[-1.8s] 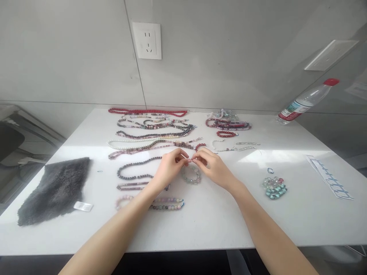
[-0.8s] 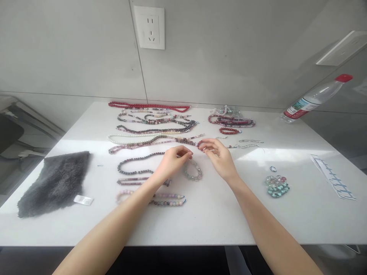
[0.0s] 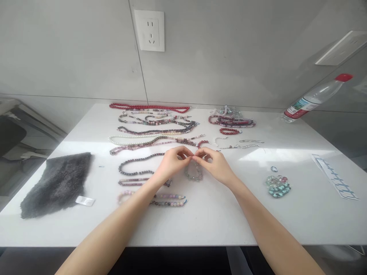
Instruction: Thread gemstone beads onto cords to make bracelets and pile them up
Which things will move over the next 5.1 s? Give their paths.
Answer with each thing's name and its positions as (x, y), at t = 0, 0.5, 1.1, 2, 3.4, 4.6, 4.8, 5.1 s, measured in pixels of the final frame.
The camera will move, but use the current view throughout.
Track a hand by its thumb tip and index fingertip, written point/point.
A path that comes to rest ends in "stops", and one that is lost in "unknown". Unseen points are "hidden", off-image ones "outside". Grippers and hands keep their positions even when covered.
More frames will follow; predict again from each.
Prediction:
right hand: (194, 157)/(195, 159) (192, 156)/(190, 153) (192, 153)/(190, 153) (193, 154)/(191, 157) stops

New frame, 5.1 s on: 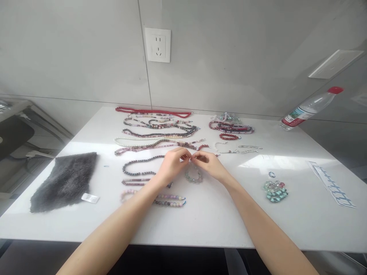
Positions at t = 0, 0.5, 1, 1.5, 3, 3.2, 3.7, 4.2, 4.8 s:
left hand: (187, 158)/(192, 160) (187, 158)/(191, 158) (187, 157)/(192, 156) (188, 158)/(192, 158) (180, 162)/(182, 163) (180, 162)/(183, 162) (183, 163)/(186, 163) (181, 163)/(183, 163) (178, 156)/(185, 156)
right hand: (191, 159)/(191, 161) (193, 158)/(189, 159) (194, 155)/(190, 153) (193, 156)/(193, 154) (201, 158)/(197, 158) (201, 159)/(197, 158) (197, 159)/(193, 158) (200, 159)/(196, 158) (198, 159)/(194, 161)

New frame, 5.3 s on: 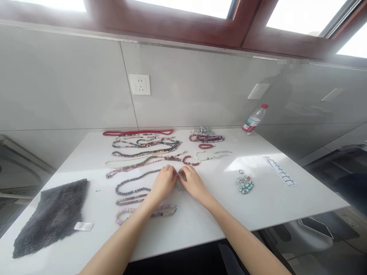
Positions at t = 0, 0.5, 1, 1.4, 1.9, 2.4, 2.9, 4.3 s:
pale green and clear bead bracelet: (178, 186) (192, 185) (247, 187) (268, 189) (273, 193) (262, 192) stops
short dark red bead strand: (188, 162) (188, 162) (188, 162) (188, 162) (188, 162) (188, 162) (188, 162) (197, 164)
left hand: (175, 175)/(176, 176) (193, 173)/(191, 176) (232, 189)/(231, 183) (222, 210)/(225, 217) (212, 209)/(217, 219) (205, 201)/(210, 211) (203, 199)/(209, 207) (192, 158)/(193, 160)
right hand: (180, 175)/(179, 175) (194, 175)/(190, 178) (249, 180)/(250, 183) (266, 180)/(269, 186) (273, 181)/(272, 183) (268, 185)/(267, 186) (280, 178)/(278, 177) (205, 164)/(202, 166)

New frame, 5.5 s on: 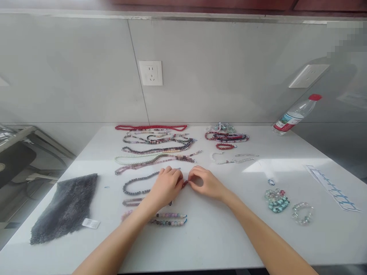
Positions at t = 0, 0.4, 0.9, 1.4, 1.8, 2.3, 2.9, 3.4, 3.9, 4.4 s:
left hand: (181, 179)/(180, 182) (182, 175)/(182, 176) (178, 175)/(177, 184) (179, 171)/(169, 187) (181, 172)/(178, 184) (182, 177)/(187, 178) (184, 178)/(188, 177) (184, 178)/(186, 179) stops
right hand: (191, 181)/(190, 183) (190, 176)/(188, 178) (188, 176)/(188, 176) (187, 176)/(188, 177) (188, 176)/(189, 176) (188, 176)/(189, 175) (190, 176)/(190, 175) (189, 177)/(192, 175) stops

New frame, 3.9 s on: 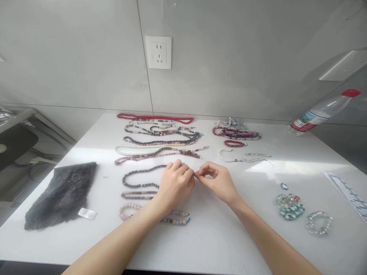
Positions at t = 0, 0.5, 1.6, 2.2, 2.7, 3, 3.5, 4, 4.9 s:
short dark red bead strand: (194, 176) (195, 175) (188, 177) (188, 177) (187, 176) (186, 174) (185, 173) (184, 172) (182, 171)

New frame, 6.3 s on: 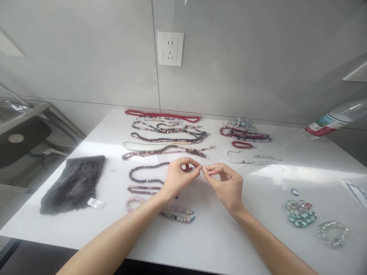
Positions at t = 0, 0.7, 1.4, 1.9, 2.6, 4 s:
right hand: (204, 171)/(210, 176) (201, 172)/(207, 178) (199, 169)/(206, 176) (198, 169)/(208, 176) (199, 167)/(206, 165) (204, 169)/(207, 171)

